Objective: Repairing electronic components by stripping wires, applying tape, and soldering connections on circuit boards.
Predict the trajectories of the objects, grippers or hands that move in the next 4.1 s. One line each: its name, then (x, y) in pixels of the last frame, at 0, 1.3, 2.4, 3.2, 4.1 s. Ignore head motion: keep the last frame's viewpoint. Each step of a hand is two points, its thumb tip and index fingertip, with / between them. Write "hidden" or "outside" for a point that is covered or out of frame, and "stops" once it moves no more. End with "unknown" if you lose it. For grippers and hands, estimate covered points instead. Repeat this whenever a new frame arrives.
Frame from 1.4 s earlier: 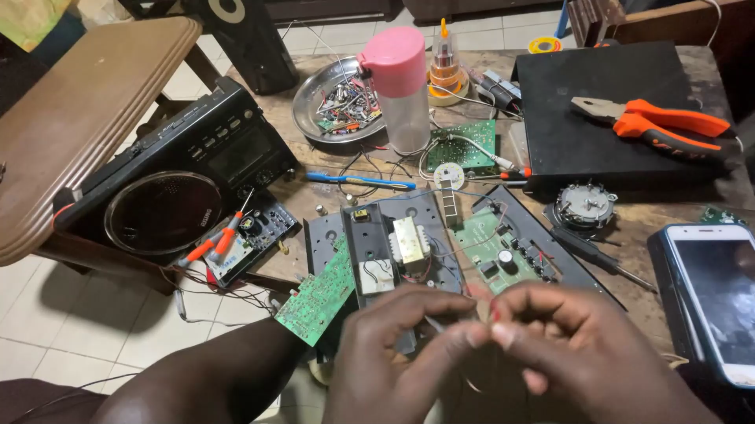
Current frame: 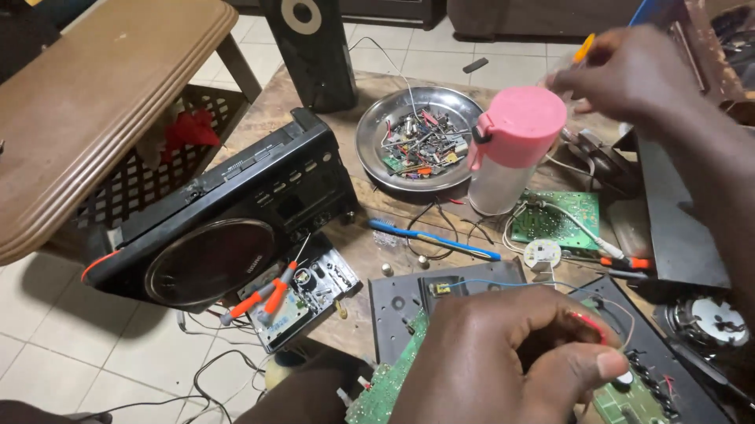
roll of cream masking tape: hidden hidden (704, 388) outside outside
orange glue bottle with nozzle: (569, 80) (604, 111) (604, 111) (604, 111) hidden
pink wire with red end: (590, 326) (619, 349) (624, 363) outside outside
left hand: (598, 364)/(606, 367) (609, 387)/(606, 378) (624, 404)/(625, 375) outside outside
right hand: (556, 87)/(586, 89) (567, 148)/(554, 120) (708, 405)/(687, 387) outside outside

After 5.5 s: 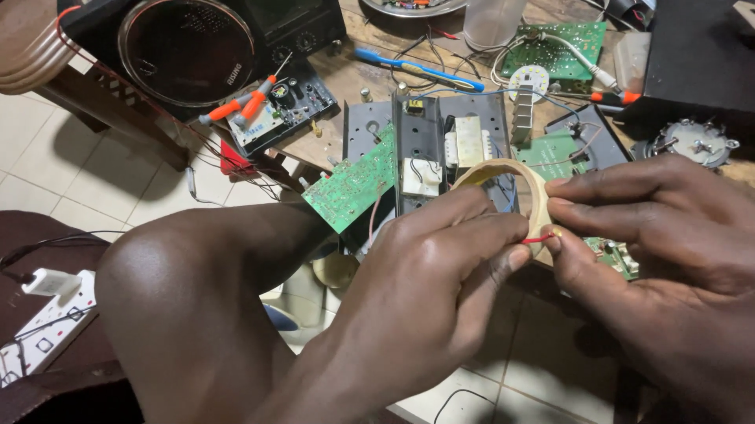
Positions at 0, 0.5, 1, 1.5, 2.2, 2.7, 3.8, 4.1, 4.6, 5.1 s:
roll of cream masking tape: (505, 206) (505, 219) (488, 203) (496, 202) (527, 235) (543, 227) (544, 224) (545, 211) (551, 213) (548, 239)
pink wire with red end: (528, 241) (520, 241) (503, 231) (519, 250) (492, 250) (483, 178) (499, 188) (501, 185) (523, 192) (537, 198)
left hand: (509, 262)/(527, 245) (506, 260)/(520, 247) (494, 248)/(500, 244) (485, 271)/(500, 243) (444, 253)/(487, 248) (457, 198)/(481, 166) (475, 205)/(472, 174) (487, 211)/(481, 174) (502, 222)/(503, 176) (509, 231)/(511, 194)
right hand: (553, 253)/(557, 220) (547, 263)/(551, 217) (539, 247)/(537, 211) (539, 264)/(546, 231) (556, 285)/(542, 229) (537, 255)/(550, 204) (548, 252)/(534, 187) (537, 249)/(541, 180) (543, 240)/(549, 180) (553, 223)/(537, 194)

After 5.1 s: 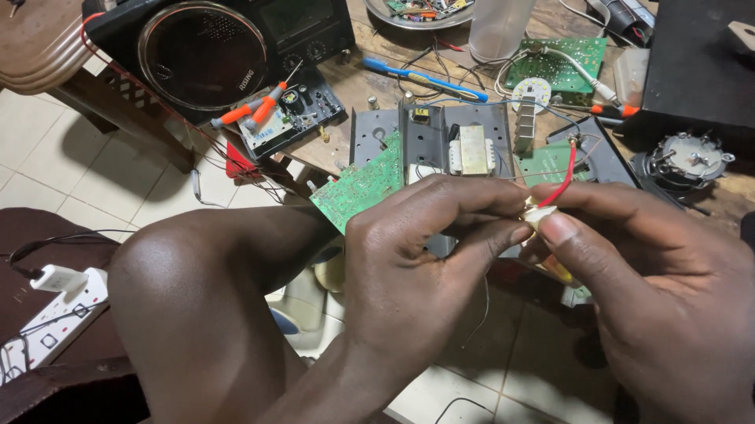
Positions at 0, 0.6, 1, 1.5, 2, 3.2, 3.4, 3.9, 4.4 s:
roll of cream masking tape: (552, 245) (550, 258) (539, 247) (554, 271) (546, 245) (530, 225) (523, 222) (505, 215) (471, 190)
pink wire with red end: (543, 205) (556, 213) (548, 230) (554, 232) (561, 225) (530, 231) (536, 218) (521, 241) (498, 249)
left hand: (516, 236)/(519, 200) (520, 241)/(536, 216) (518, 243)/(523, 205) (506, 247)/(519, 234) (525, 248)/(521, 237) (501, 241)/(509, 244) (494, 245)/(503, 243) (492, 210)/(491, 237) (494, 212)/(501, 235)
right hand: (558, 230)/(542, 201) (558, 234)/(554, 217) (557, 253)/(550, 229) (563, 251)/(549, 235) (560, 242)/(557, 229) (539, 248)/(575, 204) (546, 255)/(521, 233) (549, 244)/(548, 234) (533, 265)/(523, 226)

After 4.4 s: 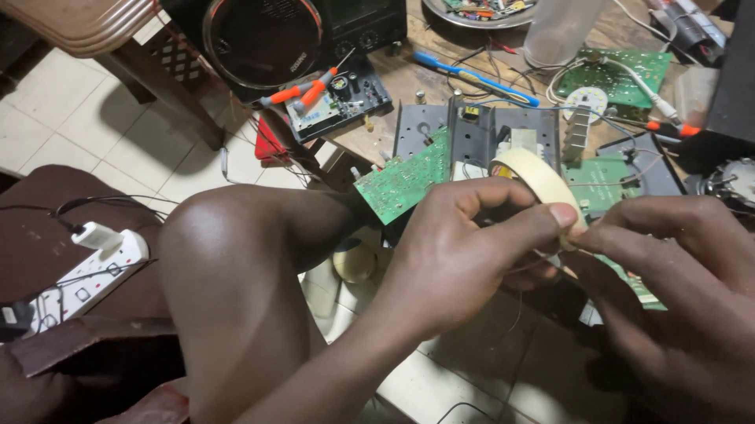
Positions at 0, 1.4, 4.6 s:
roll of cream masking tape: (537, 192) (626, 169) (600, 161)
pink wire with red end: (554, 254) (569, 230) (594, 246)
left hand: (562, 216)/(562, 240) (558, 246)/(578, 217) (572, 243)/(581, 219)
right hand: (585, 275)/(583, 234) (600, 253)/(593, 238) outside

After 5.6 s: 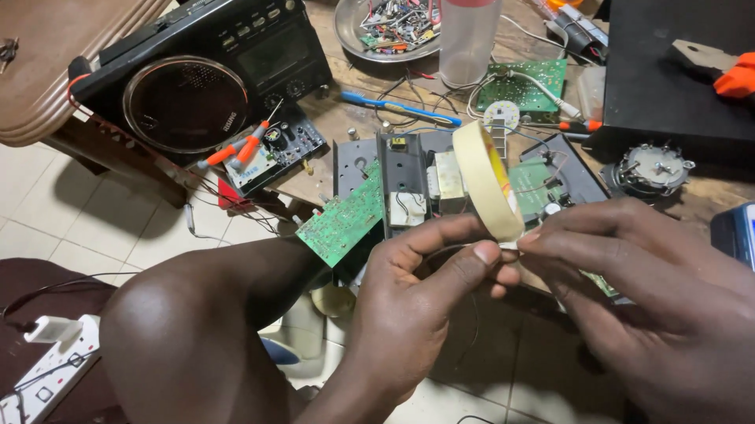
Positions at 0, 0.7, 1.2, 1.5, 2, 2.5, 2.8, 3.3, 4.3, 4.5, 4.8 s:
roll of cream masking tape: (487, 183) (510, 179) (543, 189) (545, 195) (566, 184) (567, 197) (561, 192) (534, 199) (506, 244) (527, 272) (529, 286)
pink wire with red end: (505, 246) (490, 247) (489, 250) (488, 248) (484, 219) (467, 215) (468, 207) (455, 207) (531, 336) (493, 297) (563, 220)
left hand: (486, 257)/(499, 232) (483, 257)/(498, 237) (487, 266)/(489, 230) (489, 262)/(491, 226) (462, 226)/(447, 207) (480, 246)/(482, 244) (489, 257)/(477, 242) (479, 263)/(471, 252) (491, 278)/(476, 269) (493, 274)/(477, 264) (484, 270)/(488, 230)
right hand: (549, 278)/(529, 245) (522, 276)/(520, 239) (525, 277)/(525, 257) (526, 275)/(531, 246) (547, 255)/(552, 219) (514, 268)/(521, 231) (525, 264)/(550, 245) (582, 245)/(608, 262) (514, 298)/(503, 255) (522, 307)/(508, 258) (526, 280)/(520, 266)

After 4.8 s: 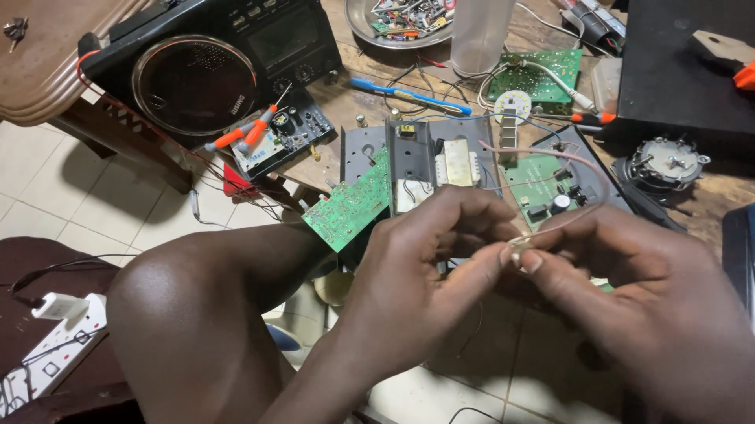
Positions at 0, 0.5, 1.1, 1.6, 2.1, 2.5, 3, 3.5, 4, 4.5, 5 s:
roll of cream masking tape: (543, 279) (546, 303) (550, 308) (544, 278) (550, 289) (541, 298) (535, 261) (519, 233) (505, 208) (502, 229) (530, 198)
pink wire with red end: (584, 212) (567, 245) (596, 222) (591, 210) (616, 223) (615, 219) (623, 202) (622, 212) (622, 234) (477, 175) (560, 249)
left hand: (501, 258)/(507, 218) (492, 257)/(494, 237) (502, 272)/(490, 260) (500, 260)/(484, 253) (504, 252)/(512, 228) (504, 254)/(493, 236) (504, 249)/(506, 235) (508, 260)/(506, 236) (510, 255)/(507, 232) (476, 224)/(484, 211) (503, 242)/(511, 223)
right hand: (540, 273)/(534, 259) (534, 269)/(521, 249) (537, 267)/(533, 274) (543, 258)/(532, 260) (537, 258)/(530, 254) (529, 265)/(518, 262) (527, 257)/(531, 246) (532, 271)/(524, 249) (528, 271)/(525, 252) (511, 261)/(522, 236) (535, 260)/(538, 223)

